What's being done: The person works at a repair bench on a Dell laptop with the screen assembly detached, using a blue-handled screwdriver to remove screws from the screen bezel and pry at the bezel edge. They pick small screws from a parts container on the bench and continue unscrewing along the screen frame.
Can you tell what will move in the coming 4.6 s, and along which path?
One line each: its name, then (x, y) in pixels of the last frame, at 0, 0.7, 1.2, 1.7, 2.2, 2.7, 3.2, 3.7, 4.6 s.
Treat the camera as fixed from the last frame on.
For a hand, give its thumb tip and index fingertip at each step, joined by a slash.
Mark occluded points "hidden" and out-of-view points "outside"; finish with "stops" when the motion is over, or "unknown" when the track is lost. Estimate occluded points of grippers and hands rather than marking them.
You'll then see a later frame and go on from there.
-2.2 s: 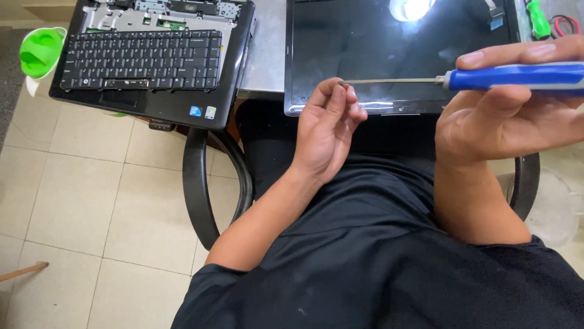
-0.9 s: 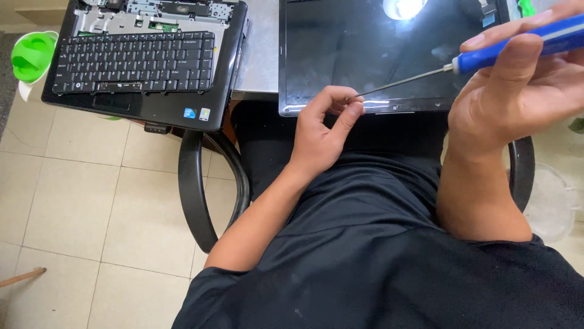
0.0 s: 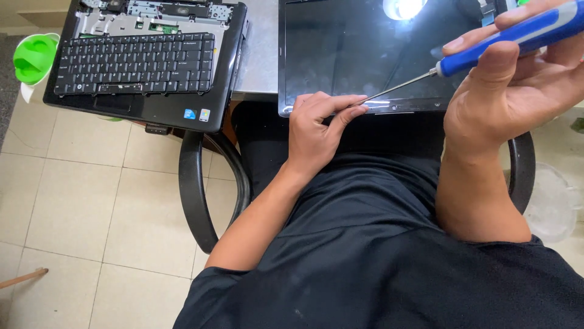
blue-handled screwdriver: (470, 58) (439, 59) (429, 64) (425, 67) (421, 69) (398, 76) (357, 61) (367, 51) (348, 57)
left hand: (362, 110)/(363, 101) (356, 116)/(348, 102) (353, 108)/(351, 108) (348, 110)/(351, 111) (353, 111)/(352, 111) (343, 121)/(347, 112) (337, 114)/(348, 109) (335, 111)/(348, 107) (330, 113)/(345, 108)
right hand: (509, 43)/(557, 14) (456, 36)/(522, 11) (442, 39)/(503, 14) (436, 44)/(497, 19) (431, 51)/(491, 25) (387, 84)/(438, 50) (362, 33)/(359, 4) (371, 9)/outside (350, 13)/outside

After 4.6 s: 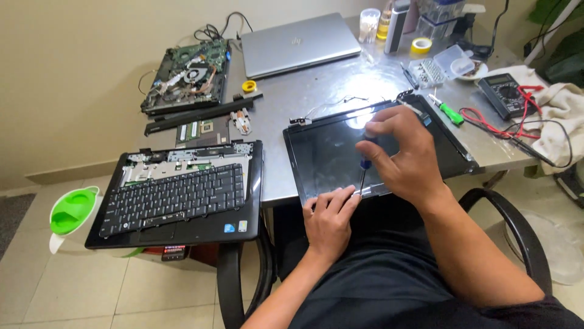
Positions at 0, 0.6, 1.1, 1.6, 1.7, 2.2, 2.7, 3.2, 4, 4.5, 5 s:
blue-handled screwdriver: (366, 162) (364, 163) (366, 151) (368, 125) (365, 123) (367, 130) (385, 139) (391, 145) (383, 147) stops
right hand: (361, 139)/(370, 130) (354, 144)/(373, 139) (359, 146)/(373, 127) (371, 123)/(374, 118) (370, 114)/(367, 112) (362, 120)/(371, 118) (376, 131)/(396, 118) (385, 144)/(386, 130) (372, 126)/(371, 120) (367, 135)/(375, 121) (368, 129)/(378, 113)

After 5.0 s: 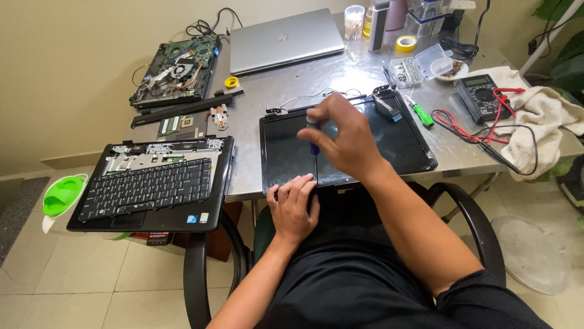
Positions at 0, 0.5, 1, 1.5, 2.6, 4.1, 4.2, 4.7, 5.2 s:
blue-handled screwdriver: (315, 148) (310, 152) (372, 115) hidden (537, 134) stops
left hand: (315, 195)/(316, 181) (315, 194)/(317, 182) (315, 191)/(322, 181) (357, 131)/(354, 127) (424, 74)/(423, 75) (425, 81)/(428, 78) (425, 81)/(426, 78) (423, 79)/(423, 81) (426, 76)/(426, 77)
right hand: (302, 131)/(312, 115) (300, 140)/(299, 124) (381, 96)/(402, 84) unknown

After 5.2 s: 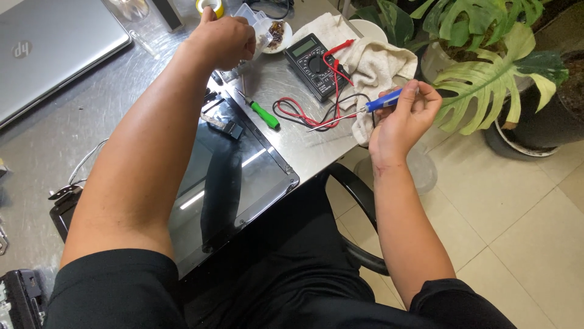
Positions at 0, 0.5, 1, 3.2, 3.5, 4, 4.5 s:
blue-handled screwdriver: (377, 104) (377, 102) (379, 100) (191, 283) outside (175, 266) (203, 264)
small screw: hidden hidden hidden outside outside outside (219, 256)
left hand: (246, 52)/(247, 53) (230, 34)/(237, 36) (244, 25)/(251, 25) outside outside outside (218, 254)/(212, 255)
right hand: (415, 84)/(416, 88) (415, 84)/(415, 89) (418, 82)/(415, 87) (249, 283)/(244, 280) outside (225, 267)/(212, 243) (204, 236)/(226, 237)

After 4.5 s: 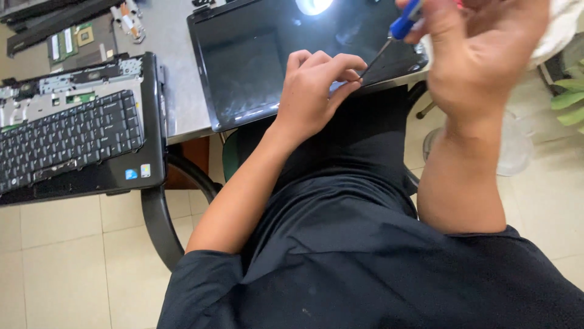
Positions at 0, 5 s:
blue-handled screwdriver: (401, 27) (372, 8)
left hand: (356, 81)/(360, 71) (389, 22)/(372, 11)

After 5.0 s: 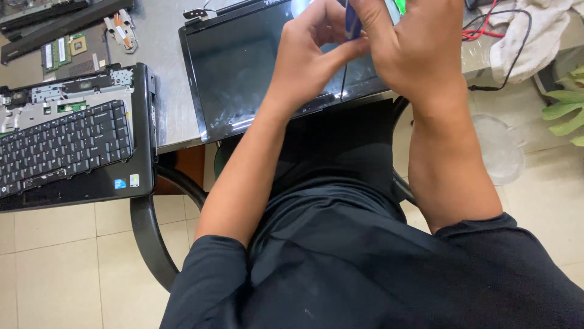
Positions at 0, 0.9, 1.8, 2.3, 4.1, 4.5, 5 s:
blue-handled screwdriver: (352, 29) (350, 32) (356, 57) (364, 45) hidden hidden hidden
left hand: (369, 43)/(352, 33) (351, 39)/(353, 25) (342, 52)/(357, 73) (345, 43)/(367, 53) (347, 65)/(361, 47) (342, 62)/(362, 49) (339, 53)/(345, 25)

